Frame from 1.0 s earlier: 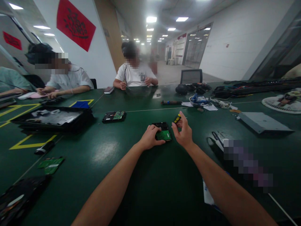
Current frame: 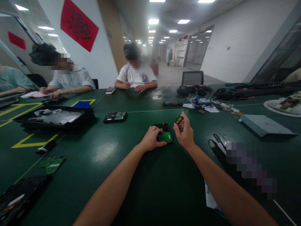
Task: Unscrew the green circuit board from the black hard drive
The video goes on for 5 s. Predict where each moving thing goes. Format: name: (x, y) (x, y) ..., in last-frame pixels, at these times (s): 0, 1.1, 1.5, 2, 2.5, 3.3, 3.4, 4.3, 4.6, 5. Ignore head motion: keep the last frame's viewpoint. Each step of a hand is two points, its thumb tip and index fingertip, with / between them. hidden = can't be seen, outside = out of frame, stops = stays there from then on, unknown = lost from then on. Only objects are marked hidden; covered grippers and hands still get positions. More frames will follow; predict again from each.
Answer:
right hand: (176, 125)/(183, 112) (174, 124)/(177, 113) stops

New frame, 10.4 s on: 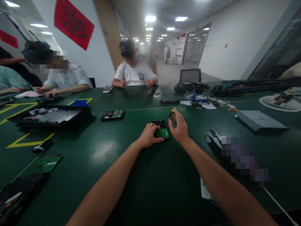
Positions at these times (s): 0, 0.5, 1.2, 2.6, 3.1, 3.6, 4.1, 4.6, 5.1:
right hand: (170, 120)/(174, 108) (173, 119)/(179, 108) (172, 121)/(179, 109) (172, 121)/(177, 109) (171, 121)/(174, 109) (171, 119)/(173, 108) (173, 113)/(171, 108) (170, 113)/(170, 112) (167, 106)/(163, 109)

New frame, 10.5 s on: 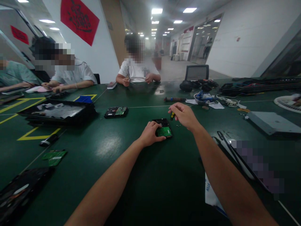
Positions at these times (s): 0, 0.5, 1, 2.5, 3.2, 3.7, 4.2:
yellow and black screwdriver: (173, 116) (170, 115) (171, 116) (173, 110) (172, 111) (173, 110) (175, 108)
right hand: (171, 106)/(169, 110) (171, 106)/(170, 110) (169, 107)/(170, 111) (170, 113)/(170, 105) (170, 113)/(170, 105) (170, 113)/(170, 106) (172, 110)/(173, 102)

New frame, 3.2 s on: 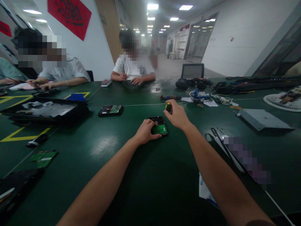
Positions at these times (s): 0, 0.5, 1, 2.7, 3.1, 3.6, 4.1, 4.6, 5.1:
yellow and black screwdriver: (168, 109) (168, 108) (171, 106) (173, 128) hidden hidden hidden (180, 119) (178, 119)
left hand: (161, 136)/(158, 125) (161, 136)/(158, 125) (161, 136)/(159, 126) (154, 120)/(150, 117) (164, 137)/(151, 119) (159, 135)/(150, 117) (156, 137)/(152, 117) (151, 138)/(150, 118) (146, 139)/(153, 120)
right hand: (166, 111)/(166, 103) (165, 111)/(166, 104) (168, 108)/(168, 100) (164, 130)/(163, 132) unknown

